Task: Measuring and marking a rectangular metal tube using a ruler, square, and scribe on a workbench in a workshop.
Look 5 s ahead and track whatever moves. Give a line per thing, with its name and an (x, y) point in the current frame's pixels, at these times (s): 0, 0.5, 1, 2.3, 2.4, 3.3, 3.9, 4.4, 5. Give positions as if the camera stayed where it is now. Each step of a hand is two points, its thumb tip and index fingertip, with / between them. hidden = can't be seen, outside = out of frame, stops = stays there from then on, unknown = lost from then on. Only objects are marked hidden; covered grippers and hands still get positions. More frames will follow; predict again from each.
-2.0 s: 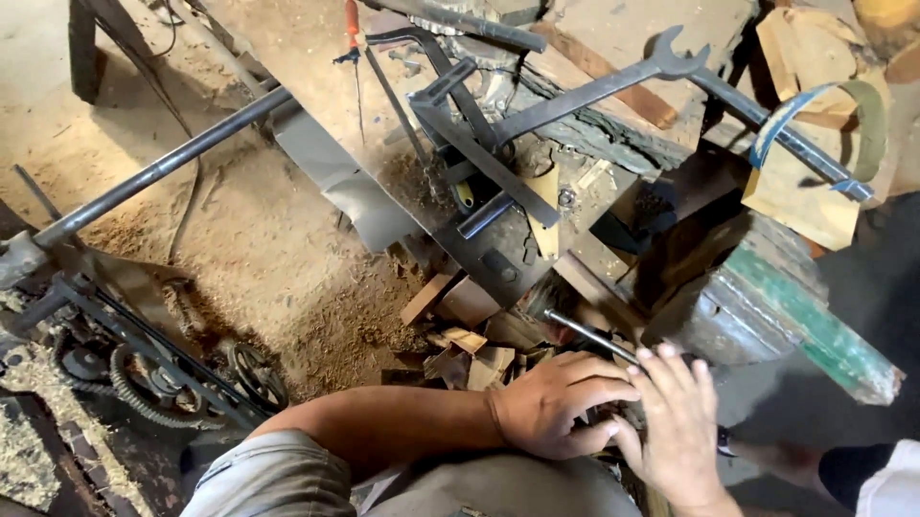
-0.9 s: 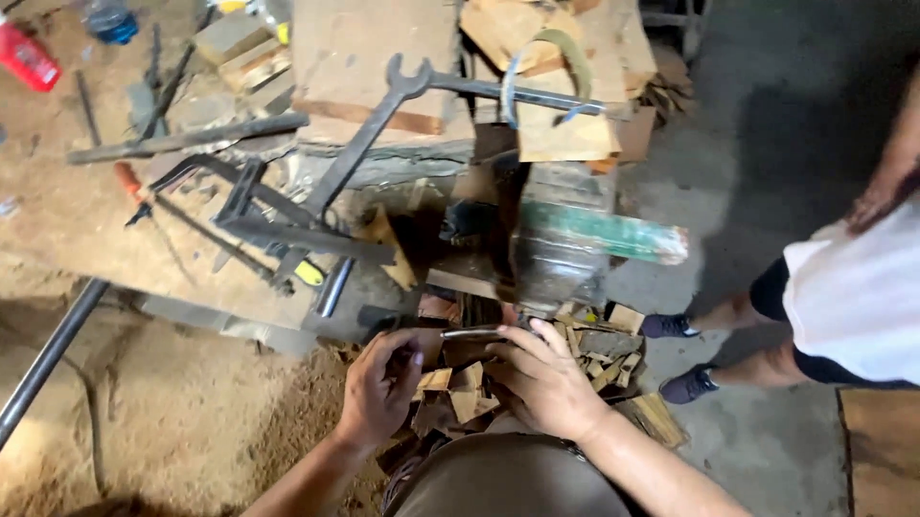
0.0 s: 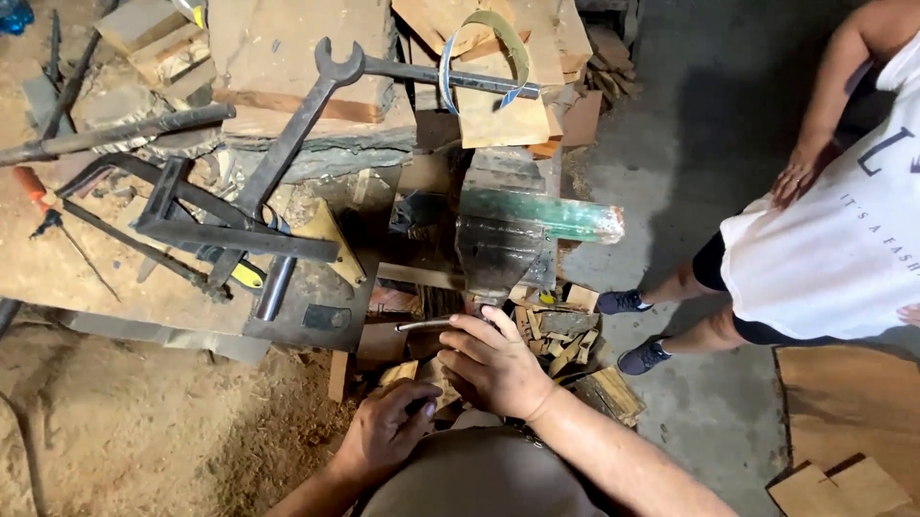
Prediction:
left hand: (427, 409)/(438, 390) (426, 409)/(434, 396) (419, 410)/(430, 396) (343, 417)/(365, 399) (344, 419)/(355, 385) (468, 237)/(442, 183) (467, 275)/(431, 208) (326, 298)/(338, 273) (248, 258)/(251, 225)
right hand: (450, 362)/(442, 358) (445, 353)/(443, 356) (443, 356)/(440, 354) (410, 356)/(412, 351) (406, 358)/(411, 349) (434, 353)/(435, 342) (435, 355)/(441, 346) (419, 353)/(425, 346) (424, 352)/(430, 343)

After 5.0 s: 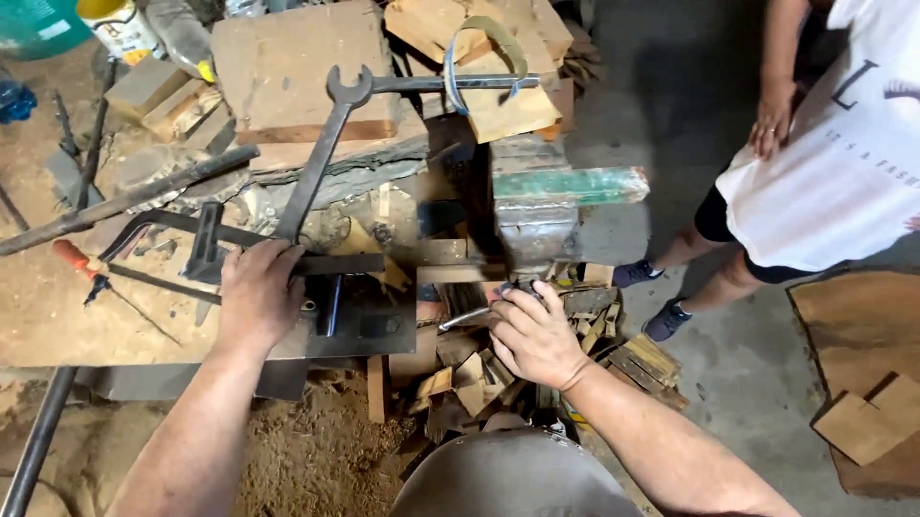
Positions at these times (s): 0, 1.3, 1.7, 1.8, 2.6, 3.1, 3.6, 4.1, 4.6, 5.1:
steel try square: (285, 267) hidden (473, 299) (503, 284) (628, 195) (619, 170) (610, 171) stops
right hand: (489, 335)/(492, 326) (499, 344)/(494, 336) (604, 402)/(585, 400) (625, 361)/(600, 369) (700, 171)/(679, 181) (674, 147)/(666, 155) (667, 148)/(660, 154) (670, 155)/(662, 157) (660, 162)/(659, 158) (646, 161)/(641, 157)

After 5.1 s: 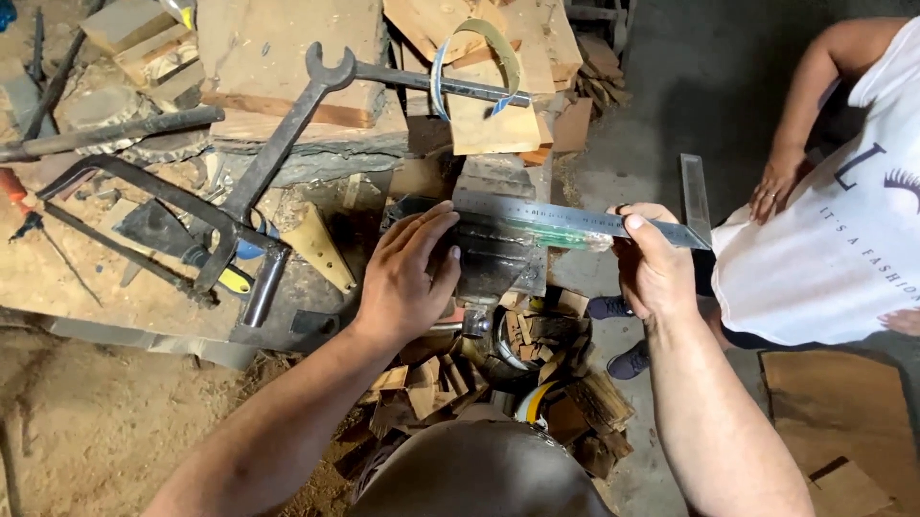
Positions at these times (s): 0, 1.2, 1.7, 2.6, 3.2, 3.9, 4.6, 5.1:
steel try square: (586, 221) hidden hidden (588, 224) (588, 226) (588, 227) (600, 215) (622, 191)
left hand: (455, 250)/(457, 216) (452, 268)/(454, 221) (458, 274)/(458, 220) (416, 263)/(413, 206) (425, 265)/(419, 209) (419, 264)/(423, 211) (388, 276)/(386, 230) (80, 288)/(80, 293)

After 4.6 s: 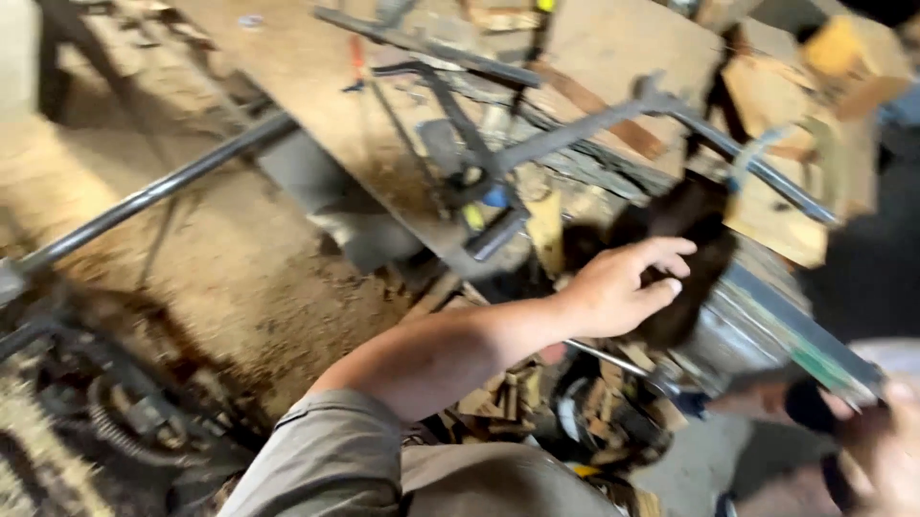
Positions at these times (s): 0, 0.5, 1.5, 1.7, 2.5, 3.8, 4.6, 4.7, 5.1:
steel try square: (834, 352) (823, 341) (837, 364) (856, 369) (875, 365) (898, 383) (869, 369) (875, 370) (886, 373)
orange-handled screwdriver scribe: (358, 89) (358, 89) (361, 93) (361, 90) (458, 131) (811, 229) (841, 228) (841, 228) (833, 227)
left hand: (673, 284)/(692, 246) (404, 148)/(393, 152) (377, 154)/(352, 137) (388, 137)/(362, 137) (595, 159)/(600, 184) (907, 337)/(901, 362) (915, 332)/(890, 352) (909, 331)/(888, 350) (904, 319)/(894, 350)
right hand: (885, 393)/(858, 360) (882, 341)/(889, 321) (891, 383)/(874, 392) (900, 380)/(881, 380) (919, 377)/(906, 377) (911, 377)/(897, 368) (900, 373)/(887, 367) (902, 373)/(889, 367) (908, 374)/(896, 366)

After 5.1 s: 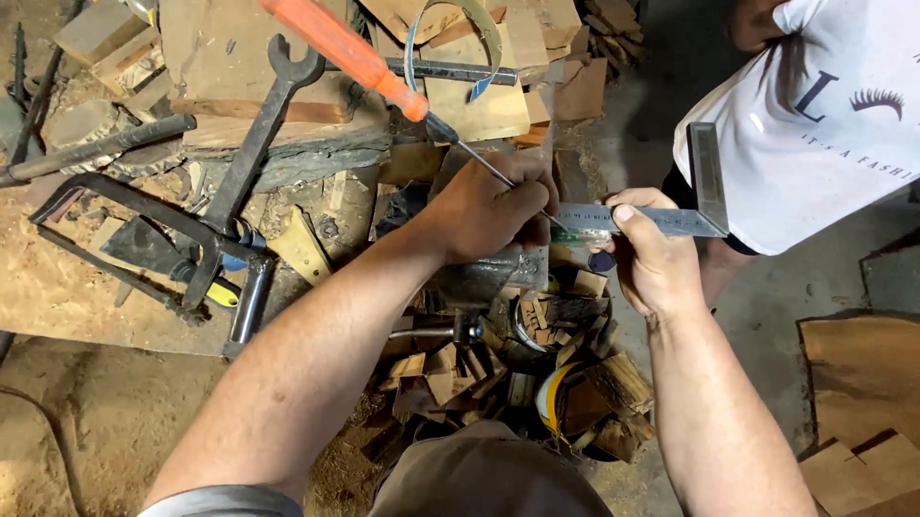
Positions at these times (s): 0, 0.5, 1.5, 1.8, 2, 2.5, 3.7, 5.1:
steel try square: (607, 218) (602, 218) (597, 218) (595, 217) (597, 217) (596, 215) (607, 235) (573, 167)
orange-handled screwdriver scribe: (450, 135) (455, 139) (455, 142) (450, 147) (454, 148) (429, 139) (495, 262) (387, 335)
left hand: (538, 194)/(556, 224) (534, 194)/(551, 222) (536, 196)/(542, 232) (533, 194)/(542, 230) (536, 197)/(545, 235) (527, 183)/(547, 211) (562, 166)/(521, 191) (464, 220)/(479, 209)
right hand: (617, 212)/(613, 203) (614, 208)/(611, 202) (615, 209)/(612, 202) (613, 210)/(612, 203) (614, 211)/(612, 203) (615, 208)/(611, 202) (701, 301)/(736, 251) (586, 254)/(583, 212)

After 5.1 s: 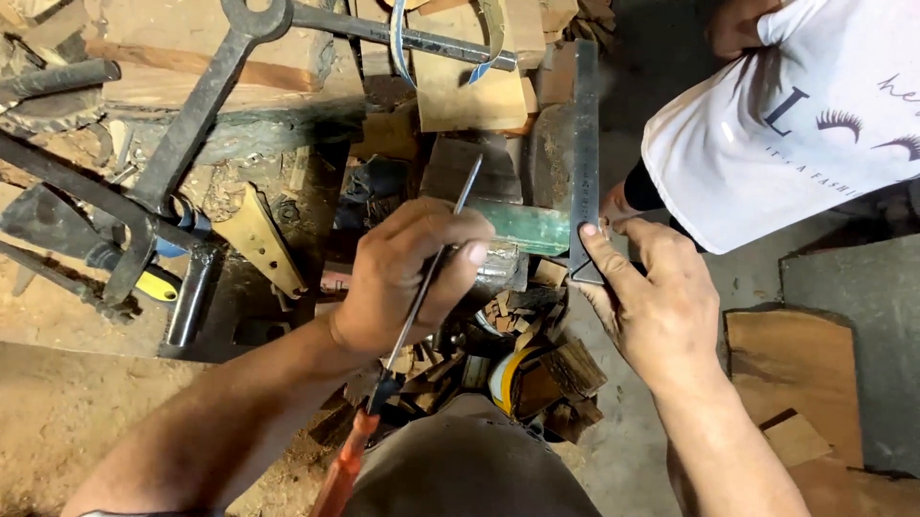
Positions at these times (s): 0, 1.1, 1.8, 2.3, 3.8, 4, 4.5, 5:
steel try square: (585, 180) (646, 190) (516, 167) (546, 181) (729, 263) (744, 220) (634, 154) (594, 167)
orange-handled screwdriver scribe: (385, 376) (394, 411) (419, 414) (495, 393) (583, 397) (573, 423) (556, 457) (576, 456)
left hand: (480, 244)/(496, 230) (486, 290)/(499, 265) (529, 310)/(532, 253) (537, 316)/(555, 268) (600, 417)/(625, 409) (565, 397)/(585, 386) (532, 406)/(517, 386) (547, 408)/(531, 379)
right hand: (589, 273)/(593, 231) (663, 330)/(691, 284) (523, 345)/(519, 382) (548, 269)/(524, 291) (641, 410)/(647, 358) (679, 382)/(694, 328) (606, 299)/(622, 259) (602, 291)/(605, 245)

